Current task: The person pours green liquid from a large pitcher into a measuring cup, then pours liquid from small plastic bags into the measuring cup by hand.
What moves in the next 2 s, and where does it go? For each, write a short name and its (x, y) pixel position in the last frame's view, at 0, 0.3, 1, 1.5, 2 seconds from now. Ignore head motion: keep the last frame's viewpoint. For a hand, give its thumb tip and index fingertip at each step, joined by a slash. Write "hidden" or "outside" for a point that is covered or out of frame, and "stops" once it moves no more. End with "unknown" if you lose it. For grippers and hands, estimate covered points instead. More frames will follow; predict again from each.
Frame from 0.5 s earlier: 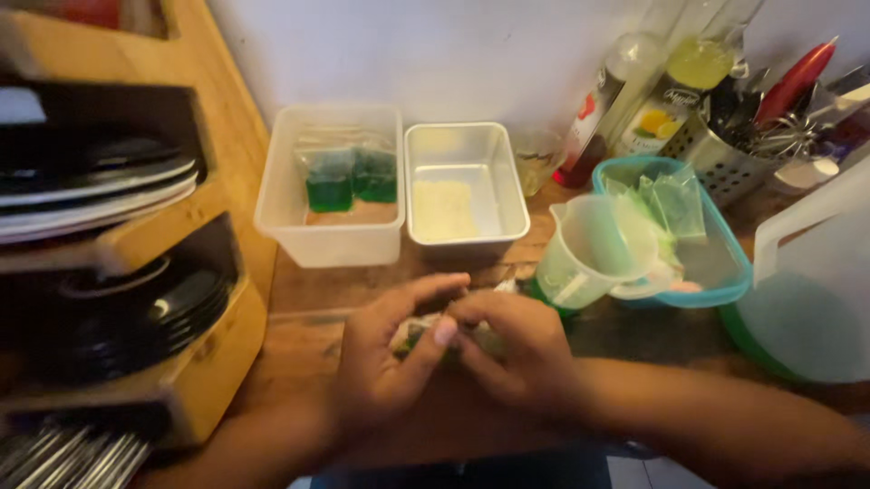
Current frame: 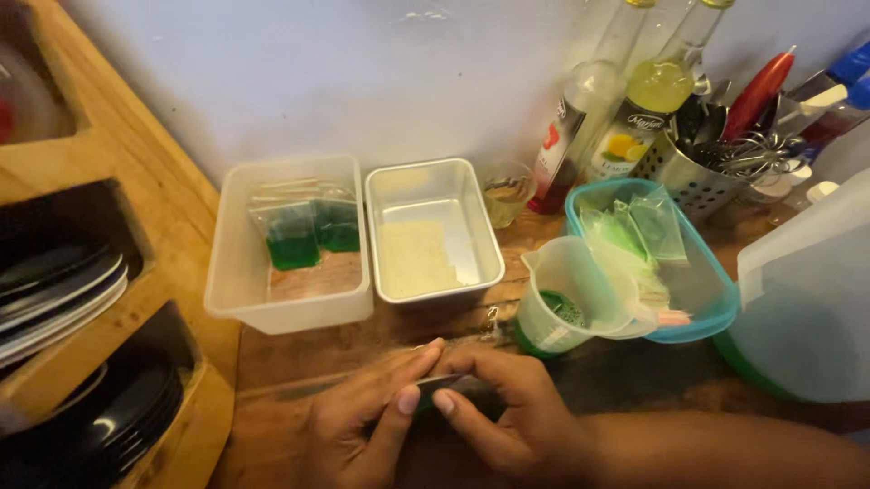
small plastic bag of green liquid: (438, 395) (440, 397) (411, 390) (406, 403) (414, 423)
left hand: (414, 395)/(433, 355) (422, 387)/(437, 364) (423, 388)/(404, 395) (436, 404)/(407, 402) (466, 471)/(441, 351)
right hand: (443, 404)/(429, 380) (442, 398)/(433, 384) (435, 414)/(435, 364) (442, 407)/(439, 389) (446, 402)/(442, 398)

